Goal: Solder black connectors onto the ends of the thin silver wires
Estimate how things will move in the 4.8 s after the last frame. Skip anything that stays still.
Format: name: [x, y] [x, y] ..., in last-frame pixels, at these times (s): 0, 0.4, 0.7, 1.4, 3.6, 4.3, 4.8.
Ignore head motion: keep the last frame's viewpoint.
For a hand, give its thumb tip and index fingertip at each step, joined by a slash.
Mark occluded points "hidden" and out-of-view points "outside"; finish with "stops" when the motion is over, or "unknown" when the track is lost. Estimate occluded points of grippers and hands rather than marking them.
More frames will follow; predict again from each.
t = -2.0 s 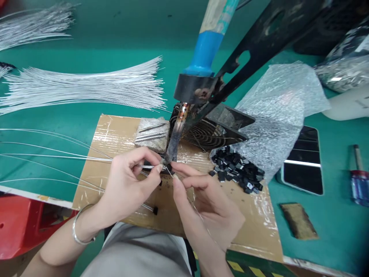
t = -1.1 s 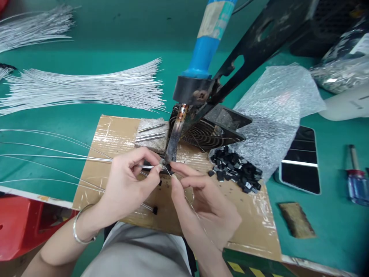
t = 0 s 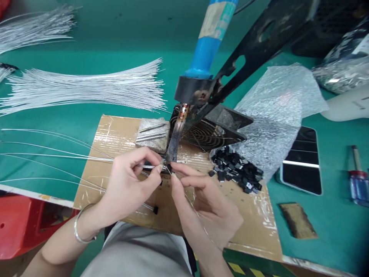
thin silver wires with black connector: [84, 158] [83, 158] [83, 158] [83, 158] [81, 149] stops
thin silver wires: hidden hidden hidden hidden hidden [73, 95] [93, 163]
strand of solder wire: [193, 208] [192, 207] [193, 209] [193, 209] hidden hidden [205, 225]
left hand: [159, 167]/[161, 172] [159, 167]/[161, 172] [159, 167]/[161, 172] [159, 167]/[161, 172] [112, 112]/[121, 111] [85, 95]/[92, 99] [98, 162]/[107, 165]
right hand: [173, 180]/[176, 186] [173, 181]/[175, 187] [173, 181]/[174, 186] [173, 180]/[174, 184] [278, 192]/[233, 180] unknown

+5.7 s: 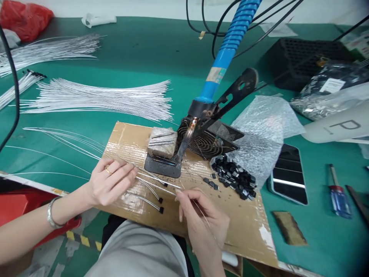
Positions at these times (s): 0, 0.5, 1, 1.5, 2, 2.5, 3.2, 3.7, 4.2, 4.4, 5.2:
thin silver wires: [104, 161] [104, 165] [103, 165] [105, 163] [106, 162] [107, 163] [107, 167] [106, 165] [106, 167] stops
strand of solder wire: [200, 212] [197, 212] [197, 211] [202, 217] [191, 205] [200, 203] [202, 200] [201, 201] [201, 203] stops
left hand: [131, 172]/[137, 175] [143, 189]/[151, 184] [170, 193]/[167, 201] [172, 191]/[165, 197] [172, 188]/[167, 196] [172, 183]/[167, 190] [172, 186]/[165, 195] [171, 184]/[164, 193] [170, 183]/[165, 192] [170, 183]/[166, 191] [169, 181]/[165, 188]
right hand: [178, 188]/[178, 205] [176, 194]/[176, 207] [176, 194]/[177, 206] [183, 192]/[175, 203] [179, 189]/[176, 201] [177, 186]/[172, 183] [179, 188]/[174, 193] [180, 187]/[175, 190] [179, 185]/[175, 187] [179, 186]/[176, 186] [176, 186]/[174, 183]

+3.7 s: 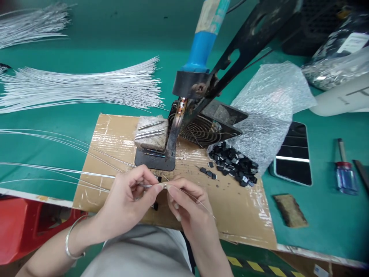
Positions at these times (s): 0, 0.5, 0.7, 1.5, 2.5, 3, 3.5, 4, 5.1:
thin silver wires: [80, 172] [79, 174] [79, 174] [80, 176] [81, 175] [83, 177] [81, 175] [80, 173] [86, 162]
small black connector: [214, 176] [214, 176] [214, 176] [214, 176] [214, 176] [214, 176] [215, 177] [213, 181] [166, 178]
strand of solder wire: [195, 200] [194, 203] [194, 202] [195, 203] [198, 202] [194, 203] [247, 219] [256, 213] [207, 204]
left hand: [161, 183]/[155, 192] [160, 181]/[156, 191] [160, 181]/[156, 191] [159, 178]/[156, 186] [158, 181]/[156, 188] [160, 179]/[158, 187] [158, 178]/[160, 181] [156, 178]/[158, 182] [161, 176]/[162, 183]
right hand: [170, 186]/[165, 189] [170, 183]/[166, 186] [169, 184]/[166, 184] [167, 184]/[164, 181] [172, 184]/[167, 188] [174, 185]/[167, 183] [217, 178]/[216, 175] [213, 180]/[217, 178] [171, 177]/[168, 173]

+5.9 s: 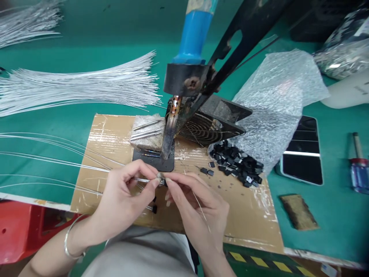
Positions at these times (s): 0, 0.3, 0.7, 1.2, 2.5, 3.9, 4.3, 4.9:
thin silver wires: [78, 165] [78, 162] [78, 161] [79, 157] [79, 152] stops
small black connector: [164, 181] [164, 176] [164, 172] [164, 168] [164, 160] stops
strand of solder wire: [199, 206] [189, 190] [195, 207] [197, 209] [199, 200] [200, 201] stops
left hand: [158, 179]/[158, 186] [157, 174]/[156, 179] [158, 172]/[156, 178] [158, 169]/[157, 174] [156, 161]/[157, 165] [156, 162]/[156, 167] stops
right hand: [172, 180]/[164, 176] [194, 181]/[186, 163] [183, 188]/[185, 200] [176, 186]/[181, 195] [179, 172]/[184, 187] [177, 174]/[181, 187] stops

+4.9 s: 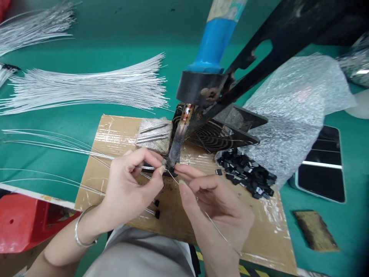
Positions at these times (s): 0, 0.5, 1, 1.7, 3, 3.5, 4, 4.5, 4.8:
strand of solder wire: [206, 214] [205, 214] [204, 216] [203, 216] [202, 217] [201, 217] stops
right hand: [182, 181]/[187, 195] [181, 181]/[186, 195] [179, 183]/[184, 196] [180, 183]/[183, 196] [177, 184]/[181, 193] [179, 183]/[182, 194] [175, 187]/[180, 193] stops

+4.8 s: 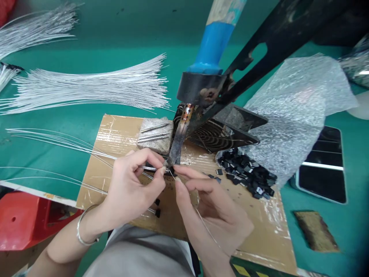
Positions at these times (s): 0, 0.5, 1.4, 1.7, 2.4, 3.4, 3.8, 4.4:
small black connector: [171, 169] [171, 170] [171, 170] [171, 170] [171, 171] [156, 192] stops
strand of solder wire: [199, 215] [199, 216] [198, 217] [199, 217] [199, 218] [263, 203] [269, 203] [263, 201]
left hand: [160, 169]/[163, 175] [160, 170]/[163, 175] [160, 169]/[163, 175] [160, 170]/[164, 176] [160, 170]/[163, 176] [117, 116]/[124, 112] [113, 93]/[112, 102] [96, 101]/[102, 104]
right hand: [176, 185]/[180, 191] [175, 185]/[178, 191] [173, 186]/[178, 190] [173, 185]/[178, 189] [174, 186]/[179, 189] [299, 197]/[251, 183] [287, 192]/[249, 186] [272, 190]/[243, 190]

